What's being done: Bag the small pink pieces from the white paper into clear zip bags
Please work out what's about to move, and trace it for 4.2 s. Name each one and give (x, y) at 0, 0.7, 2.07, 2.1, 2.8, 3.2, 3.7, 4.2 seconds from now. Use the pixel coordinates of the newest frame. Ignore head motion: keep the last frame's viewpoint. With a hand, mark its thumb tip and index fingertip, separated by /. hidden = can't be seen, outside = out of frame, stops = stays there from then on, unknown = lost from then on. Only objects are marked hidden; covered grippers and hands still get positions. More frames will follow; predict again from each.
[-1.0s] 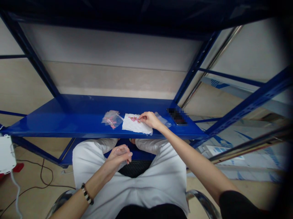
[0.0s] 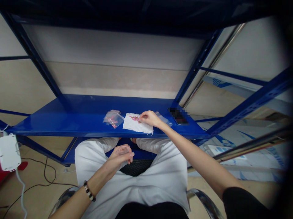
clear zip bag with pink pieces: (124, 156) (124, 155) (129, 161) (129, 161) (131, 161) (130, 158) stops
small pink piece: hidden (138, 121) (134, 158) (135, 158) (136, 153) hidden hidden hidden
left hand: (135, 153)/(131, 155) (136, 153)/(131, 156) (138, 165)/(135, 163) (138, 166)/(136, 164) (141, 165)/(137, 163) (141, 161)/(137, 161) (140, 159)/(137, 160) (139, 159)/(136, 159)
right hand: (139, 119)/(139, 120) (139, 122)/(138, 123) (136, 156)/(136, 158) (136, 157)/(136, 159) (140, 157)/(134, 157) (146, 123)/(142, 120) (141, 118)/(140, 119) (144, 115)/(143, 116)

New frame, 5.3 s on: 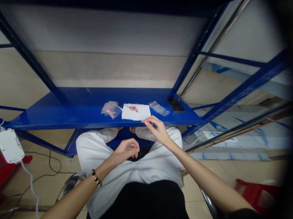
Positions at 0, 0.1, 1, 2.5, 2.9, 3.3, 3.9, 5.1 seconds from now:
small pink piece: hidden hidden hidden hidden hidden hidden (136, 107) (132, 127)
left hand: (142, 149)/(138, 149) (142, 149)/(139, 149) (140, 146)/(138, 147) (140, 153)/(139, 153) (140, 152)/(139, 151) (137, 145)/(136, 143) (137, 144)/(136, 140) (138, 143)/(135, 143)
right hand: (145, 122)/(142, 124) (145, 114)/(143, 116) (138, 108)/(138, 109) (134, 144)/(132, 144) (134, 142)/(130, 146) (141, 128)/(137, 123) (138, 108)/(137, 108) (135, 127)/(132, 128)

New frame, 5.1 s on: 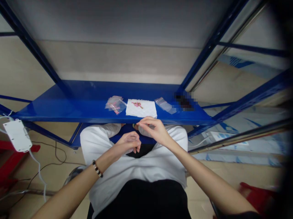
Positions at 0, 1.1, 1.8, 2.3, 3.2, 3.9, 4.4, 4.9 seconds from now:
small pink piece: hidden hidden hidden hidden (141, 105) (144, 105) (138, 138) (137, 142)
left hand: (143, 141)/(139, 140) (143, 139)/(137, 139) (145, 147)/(143, 145) (145, 147)/(140, 151) (140, 136)/(136, 140) (141, 139)/(137, 141) (141, 144)/(137, 144) (143, 149)/(138, 147)
right hand: (140, 124)/(137, 125) (142, 103)/(140, 104) (138, 140)/(139, 139) (139, 139)/(135, 139) (142, 106)/(142, 107) (144, 106)/(144, 107) (140, 140)/(138, 139) (139, 144)/(138, 144)

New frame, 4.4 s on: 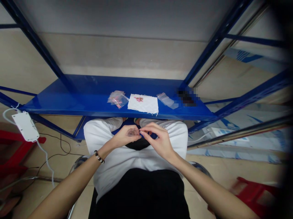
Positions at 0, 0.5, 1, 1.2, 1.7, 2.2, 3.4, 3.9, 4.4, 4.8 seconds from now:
clear zip bag with pink pieces: (132, 133) (135, 136) (134, 135) (138, 135) (142, 130) (142, 129) (142, 131) (144, 126) (140, 133) (142, 134)
left hand: (143, 136)/(139, 136) (144, 141)/(140, 139) (146, 138)/(143, 139) (148, 144)/(148, 141) (148, 142)/(149, 137) (148, 138)/(146, 141) (146, 136)/(145, 139) (143, 136)/(143, 124) (139, 125)/(139, 126) (143, 133)/(142, 134)
right hand: (142, 132)/(140, 131) (141, 135)/(140, 136) (141, 135)/(138, 135) (143, 130)/(143, 134) (149, 123)/(148, 127) (148, 124)/(148, 128) (147, 125)/(145, 126) (151, 122)/(148, 121) (146, 126)/(146, 117) (144, 130)/(143, 123)

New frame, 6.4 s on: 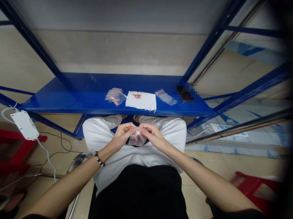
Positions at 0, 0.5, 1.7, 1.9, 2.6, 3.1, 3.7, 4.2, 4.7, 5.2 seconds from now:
clear zip bag with pink pieces: (137, 137) (137, 138) (139, 136) (143, 133) (116, 93) (116, 96) stops
empty clear zip bag: (167, 99) (167, 99) (167, 99) (167, 99) (167, 99) (167, 98) (166, 93) (141, 125) (137, 126) (137, 125)
left hand: (139, 128)/(138, 133) (139, 129)/(138, 135) (139, 127)/(139, 132) (143, 129)/(144, 136) (113, 90)/(111, 81) (134, 124)/(139, 125) (132, 120)/(136, 117) (137, 123)/(137, 127) (139, 129)/(135, 130) (136, 130)/(132, 134)
right hand: (138, 129)/(140, 137) (138, 127)/(142, 136) (141, 126)/(143, 135) (145, 123)/(145, 131) (149, 118)/(147, 119) (167, 102)/(169, 93) (175, 90)/(172, 93) (145, 118)/(146, 123) (142, 127)/(142, 123) (143, 130)/(141, 125)

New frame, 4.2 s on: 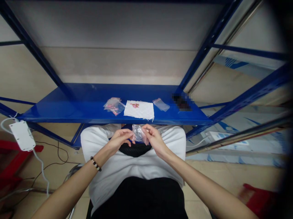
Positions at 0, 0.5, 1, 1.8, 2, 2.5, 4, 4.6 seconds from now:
empty clear zip bag: (139, 133) (135, 135) (135, 134) (139, 140) (139, 139) (137, 133) (133, 138) (131, 138)
left hand: (134, 133)/(135, 137) (136, 139)/(132, 140) (133, 140)/(130, 144) (139, 146)/(141, 133) (138, 144)/(140, 129) (131, 137)/(137, 124) (133, 140)/(136, 132) (130, 140)/(132, 136)
right hand: (142, 127)/(143, 132) (139, 137)/(139, 133) (140, 140)/(139, 134) (138, 141)/(136, 131) (136, 143)/(136, 132) (140, 132)/(142, 128) (133, 144)/(130, 140) (132, 148)/(129, 145)

